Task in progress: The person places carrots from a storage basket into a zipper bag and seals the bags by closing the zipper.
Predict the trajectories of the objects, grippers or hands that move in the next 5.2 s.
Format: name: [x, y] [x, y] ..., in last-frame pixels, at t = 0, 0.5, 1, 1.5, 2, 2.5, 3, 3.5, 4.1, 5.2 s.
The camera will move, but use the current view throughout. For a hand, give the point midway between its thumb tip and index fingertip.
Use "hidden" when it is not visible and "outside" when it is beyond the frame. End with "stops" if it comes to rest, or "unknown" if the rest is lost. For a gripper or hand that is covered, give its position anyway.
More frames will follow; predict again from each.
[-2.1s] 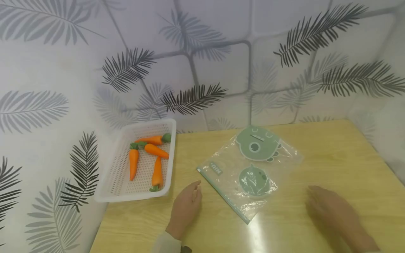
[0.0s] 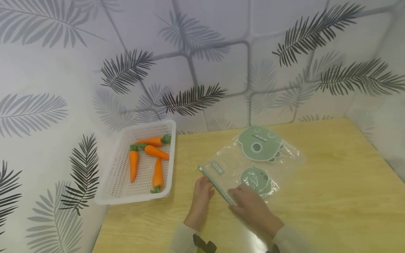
clear zipper bag with green print: [251, 172] [252, 172] [252, 172] [253, 172] [254, 173] [254, 173] [255, 169] [259, 165] [260, 167] [267, 172]
left hand: [210, 174] [214, 175] [217, 176] [213, 173] [214, 170] [213, 170] [213, 170] [212, 172] [220, 170] [218, 166]
right hand: [228, 192] [228, 190] [231, 188] [233, 186] [237, 183] [244, 175] [253, 167] [260, 163] [255, 166] [256, 165]

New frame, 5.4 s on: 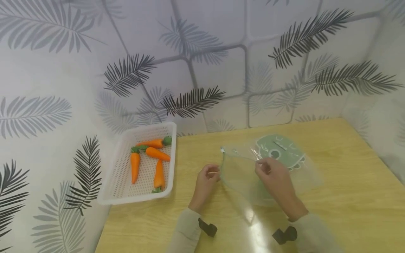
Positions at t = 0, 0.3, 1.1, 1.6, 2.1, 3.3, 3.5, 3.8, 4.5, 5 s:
clear zipper bag with green print: [268, 170] [271, 169] [272, 167] [272, 168] [272, 168] [273, 168] [273, 168] [274, 167] stops
orange toy carrot: [159, 175] [159, 175] [159, 175] [159, 175] [160, 173] [159, 171] [155, 168] [150, 166] [181, 154] [204, 159]
left hand: [219, 166] [218, 167] [165, 165] [163, 169] [167, 170] [164, 166] [161, 164] [157, 163] [180, 157] [199, 160]
right hand: [254, 162] [254, 161] [255, 160] [257, 159] [257, 160] [259, 160] [260, 160] [260, 159] [263, 159] [264, 158]

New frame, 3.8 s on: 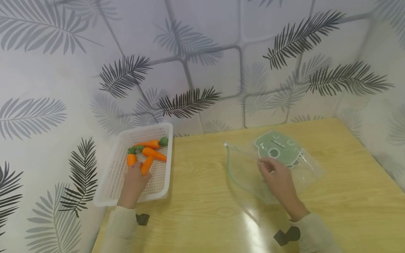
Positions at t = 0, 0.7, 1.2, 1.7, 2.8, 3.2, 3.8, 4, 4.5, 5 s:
orange toy carrot: [146, 167] [176, 154] [199, 159] [210, 162] [221, 158] [224, 157] [229, 157] [231, 157] [237, 158] [260, 173]
left hand: [153, 163] [176, 157] [195, 160] [205, 161] [215, 158] [221, 156] [227, 155] [229, 155] stops

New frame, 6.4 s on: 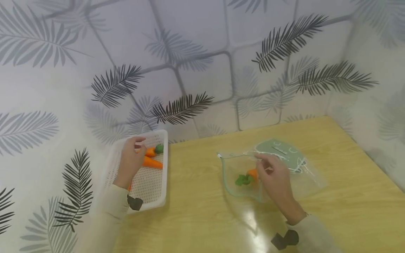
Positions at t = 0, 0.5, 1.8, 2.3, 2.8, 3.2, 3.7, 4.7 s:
orange toy carrot: [130, 186] [130, 186] [133, 171] [133, 170] [133, 169] [133, 168] [145, 159] [173, 152]
left hand: [150, 141] [134, 149] [139, 162] unknown

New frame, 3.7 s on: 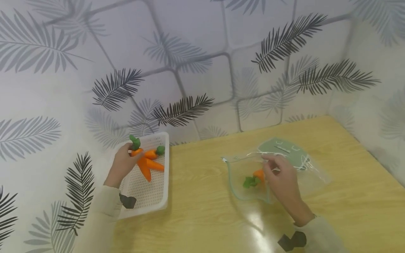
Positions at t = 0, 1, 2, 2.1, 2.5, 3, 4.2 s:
orange toy carrot: [142, 162] [168, 156] [203, 168] [206, 170] [221, 176] [229, 184] [236, 184]
left hand: [146, 148] [170, 147] [199, 159] [202, 160] [216, 169] [226, 179] [231, 183]

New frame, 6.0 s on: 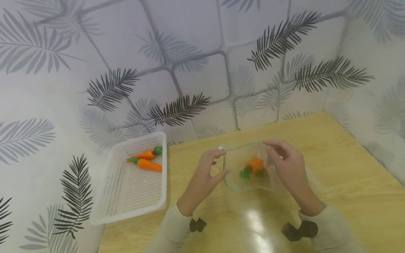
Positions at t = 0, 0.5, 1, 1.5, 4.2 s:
orange toy carrot: [148, 165] [148, 165] [148, 165] [148, 165] [148, 175]
left hand: [226, 159] [205, 158] [171, 151] [144, 150] [148, 175]
right hand: [261, 144] [262, 143] [265, 140] [266, 141] [274, 141]

